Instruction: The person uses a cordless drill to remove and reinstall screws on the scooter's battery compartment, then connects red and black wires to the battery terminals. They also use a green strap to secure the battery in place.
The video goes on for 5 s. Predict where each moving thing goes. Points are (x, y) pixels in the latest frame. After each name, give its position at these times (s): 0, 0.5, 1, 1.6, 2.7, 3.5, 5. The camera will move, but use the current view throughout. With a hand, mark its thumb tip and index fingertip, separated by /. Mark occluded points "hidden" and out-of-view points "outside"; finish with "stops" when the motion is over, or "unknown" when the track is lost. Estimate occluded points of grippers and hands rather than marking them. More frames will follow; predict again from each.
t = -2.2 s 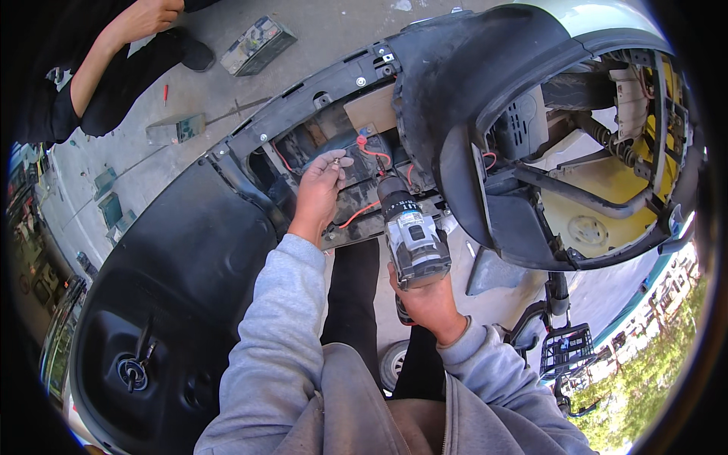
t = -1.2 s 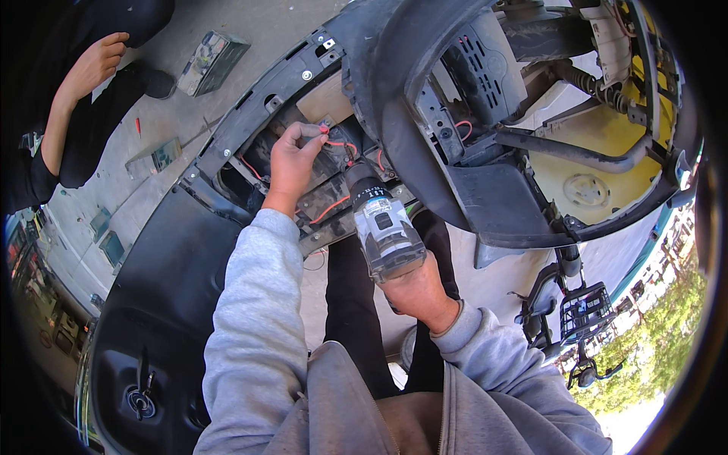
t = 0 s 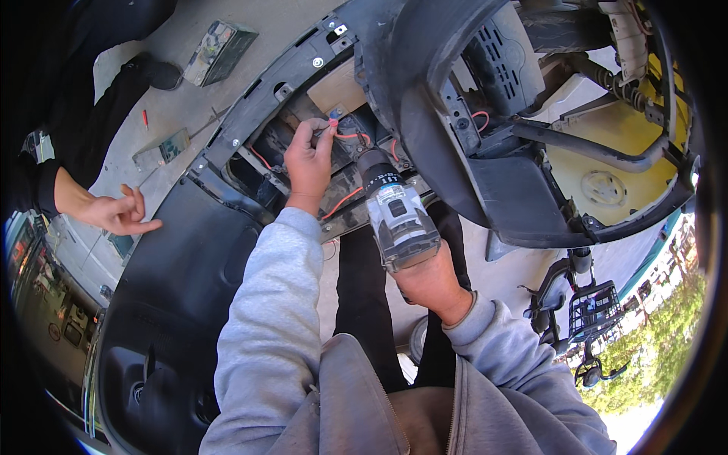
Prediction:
grey cordless drill: (399, 218) (398, 212) (392, 213) (371, 215) (348, 198) (347, 188) (399, 252)
short red battery wire with terminal cap: (349, 136) (348, 134) (347, 136) (350, 135) (351, 127) (356, 126) (330, 123)
left hand: (332, 130)/(326, 126) (336, 128)/(327, 125) (331, 119)/(333, 116) (324, 121)/(330, 121) (333, 118)/(333, 107) (336, 121)/(330, 119) (306, 115)/(309, 110)
right hand: (378, 256)/(392, 221) (377, 251)/(394, 215) (372, 250)/(389, 215) (358, 254)/(377, 216) (357, 247)/(381, 202) (357, 236)/(384, 193) (430, 277)/(426, 241)

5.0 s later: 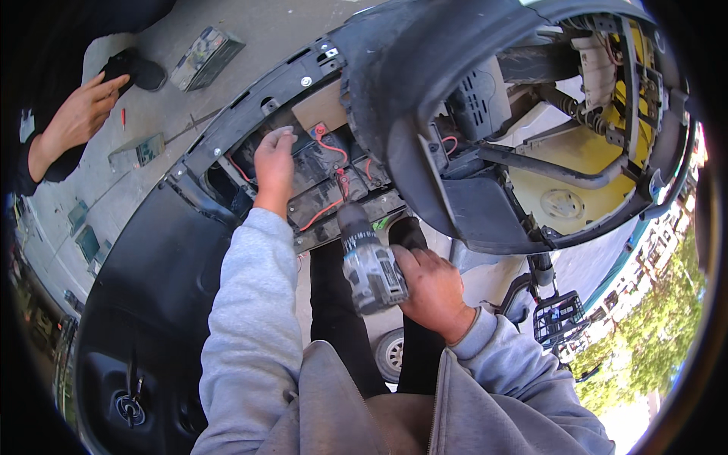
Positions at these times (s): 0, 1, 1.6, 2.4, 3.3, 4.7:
grey cordless drill: (370, 264) hidden hidden hidden (428, 251) (428, 251)
black scooter rear body shell: (415, 131) (300, 98) (420, 92) (407, 89) (414, 127) (405, 121)
left hand: (286, 130)/(289, 126) (268, 147)/(277, 146) (247, 122)/(258, 124) (271, 113)/(285, 117) (346, 143)/(330, 121) (339, 116)/(327, 125)
right hand: (400, 286)/(396, 253) (418, 249)/(431, 238) (620, 235)/(612, 207) (614, 225)/(604, 217) (621, 213)/(606, 194) (618, 208)/(605, 189)

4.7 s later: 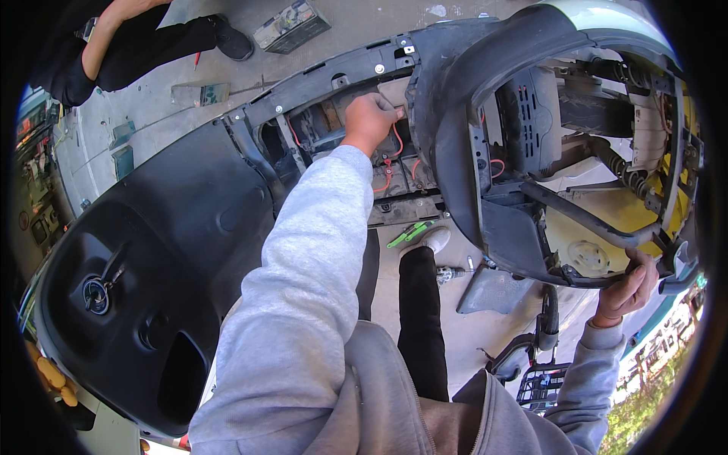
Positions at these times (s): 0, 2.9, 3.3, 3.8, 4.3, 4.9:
green battery strap bar: (417, 232) (417, 232) (417, 232) (408, 229) (409, 229) (410, 248)
black scooter rear body shell: (461, 131) (504, 188) stops
left hand: (402, 113)/(388, 117) (371, 294)/(377, 296) (363, 306)/(368, 308) (375, 322)/(380, 324) (380, 324)/(385, 327) (383, 316)/(387, 318)
right hand: (641, 269)/(632, 249) (464, 276)/(466, 270) (432, 229)/(431, 228) (434, 218)/(436, 223) (434, 218)/(435, 222) (430, 237)/(430, 236)

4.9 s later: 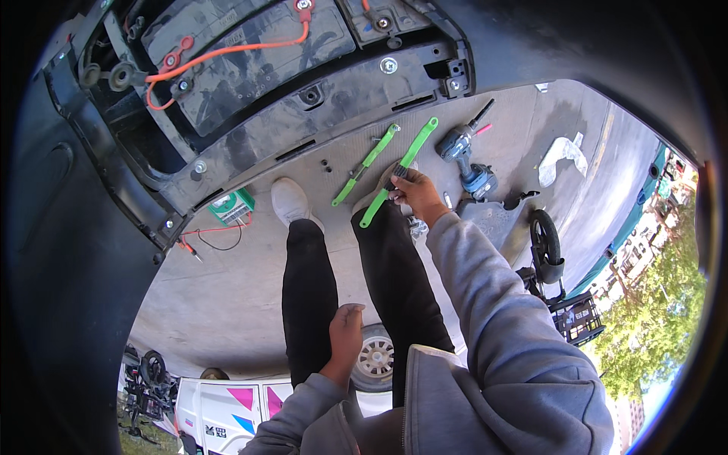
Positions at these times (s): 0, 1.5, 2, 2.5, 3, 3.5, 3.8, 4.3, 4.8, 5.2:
green battery strap bar: (399, 172) (398, 300) (404, 299) (403, 296) (399, 292) (323, 252) (308, 255) (322, 244) outside outside
black scooter rear body shell: (557, 40) (557, 40) (557, 40) (557, 40) (557, 40) (557, 40) (557, 40) outside outside outside
left hand: (358, 308)/(363, 308) (367, 283)/(368, 259) (387, 289)/(365, 249) (374, 282)/(358, 247) (375, 277)/(365, 245) (310, 235)/(310, 213) (296, 237)/(296, 216) (288, 199)/(300, 194) outside outside
right hand: (393, 176)/(392, 175) (379, 284)/(373, 287) (389, 272)/(375, 269) (392, 260)/(371, 274) (388, 262)/(364, 269) (632, 204)/(627, 182) unknown

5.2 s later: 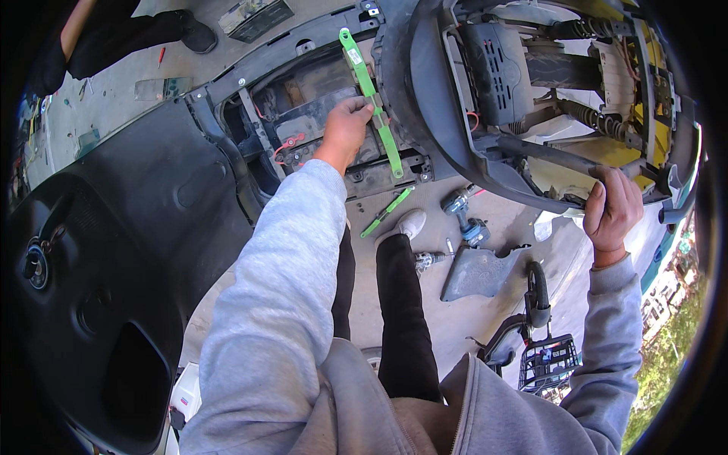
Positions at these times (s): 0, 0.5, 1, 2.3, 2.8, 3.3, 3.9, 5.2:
green battery strap bar: (374, 105) (375, 103) (375, 103) (374, 103) (370, 102) (372, 121) (368, 124) (375, 112)
left hand: (372, 106)/(377, 105) (368, 104)/(362, 101) (374, 103)/(374, 102) (368, 102)/(358, 114) (376, 116)/(364, 117) (380, 137)/(379, 135) (372, 137)/(373, 136) (383, 123)/(380, 125)

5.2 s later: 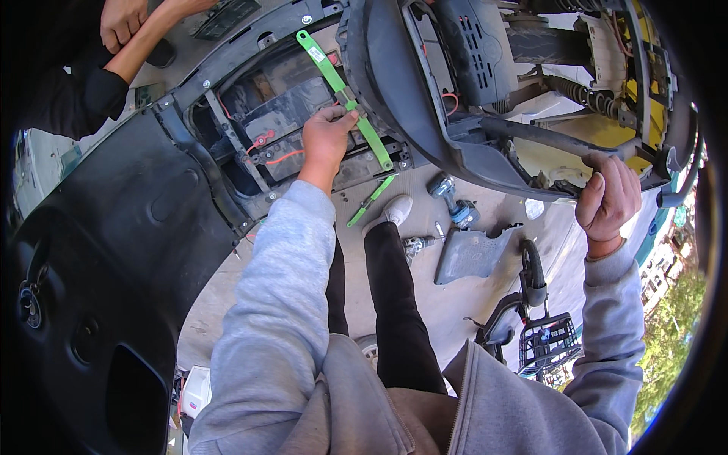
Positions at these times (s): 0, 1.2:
black scooter rear body shell: (404, 91) (483, 145)
left hand: (356, 111)/(354, 113) (342, 93)/(326, 71)
right hand: (594, 167)/(590, 159) (602, 148)/(599, 146)

